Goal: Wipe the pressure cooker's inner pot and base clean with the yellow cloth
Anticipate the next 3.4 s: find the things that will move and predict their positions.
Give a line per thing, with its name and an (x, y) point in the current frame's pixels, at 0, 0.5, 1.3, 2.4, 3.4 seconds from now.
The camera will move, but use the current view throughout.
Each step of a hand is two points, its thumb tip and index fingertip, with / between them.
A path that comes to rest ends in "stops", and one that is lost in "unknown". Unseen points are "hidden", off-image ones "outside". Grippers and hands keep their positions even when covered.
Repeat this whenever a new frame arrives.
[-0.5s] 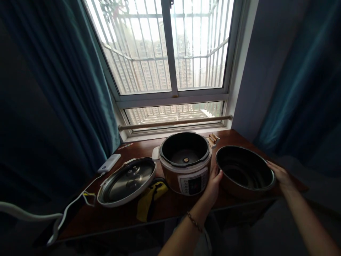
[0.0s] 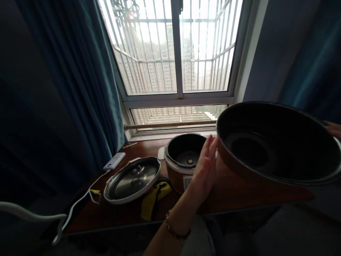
dark inner pot: (277, 144) (190, 132) (190, 143) (190, 149) (191, 150)
left hand: (207, 157)/(215, 136) (134, 136)/(156, 126) (146, 145)/(161, 138) (154, 155)/(164, 147) (171, 164)/(169, 152)

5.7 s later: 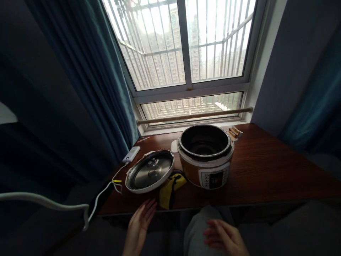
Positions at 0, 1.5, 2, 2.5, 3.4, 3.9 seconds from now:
pressure cooker lid: (150, 171) (131, 162) (125, 140) (185, 127) (207, 135) (207, 136)
right hand: (215, 219)/(205, 224) (150, 171)/(153, 169) (161, 158)/(156, 167) (226, 117)/(221, 117) (228, 140)/(226, 131) (232, 139)/(229, 130)

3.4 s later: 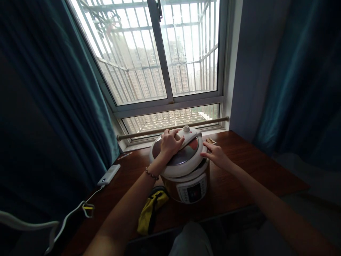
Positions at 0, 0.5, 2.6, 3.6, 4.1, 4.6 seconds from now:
left hand: (183, 136)/(179, 131) (188, 136)/(182, 133) (189, 142)/(179, 137) (153, 151)/(158, 155) (153, 157)/(157, 157) (153, 157)/(153, 159)

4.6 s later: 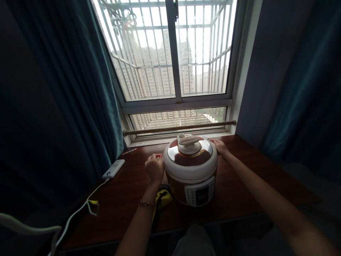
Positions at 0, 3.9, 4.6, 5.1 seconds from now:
pressure cooker lid: (190, 155) (235, 139) (238, 136) (238, 137)
pressure cooker base: (192, 188) (234, 166) (237, 162) (236, 160)
left hand: (161, 155)/(160, 157) (205, 135)/(207, 138) (208, 133)/(211, 137) (207, 140)/(208, 142)
right hand: (213, 140)/(209, 141) (257, 135)/(254, 133) (255, 131)/(252, 130) unknown

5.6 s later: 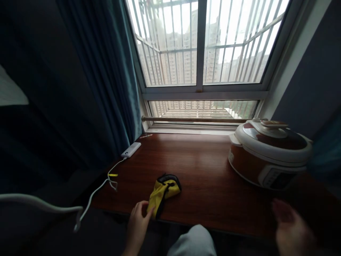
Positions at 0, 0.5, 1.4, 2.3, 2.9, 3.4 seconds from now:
yellow cloth: (163, 193) (166, 192) (193, 203) (194, 197) (202, 198) (275, 208)
left hand: (155, 204)/(151, 202) (156, 203)/(156, 199) (172, 208)/(169, 206) (189, 195)/(188, 184) (187, 197)/(183, 183) (180, 197)/(175, 183)
right hand: (271, 208)/(268, 200) (178, 185)/(180, 181) (218, 202)/(217, 198) (199, 195)/(201, 183) (202, 198)/(207, 185) (275, 208)/(275, 194)

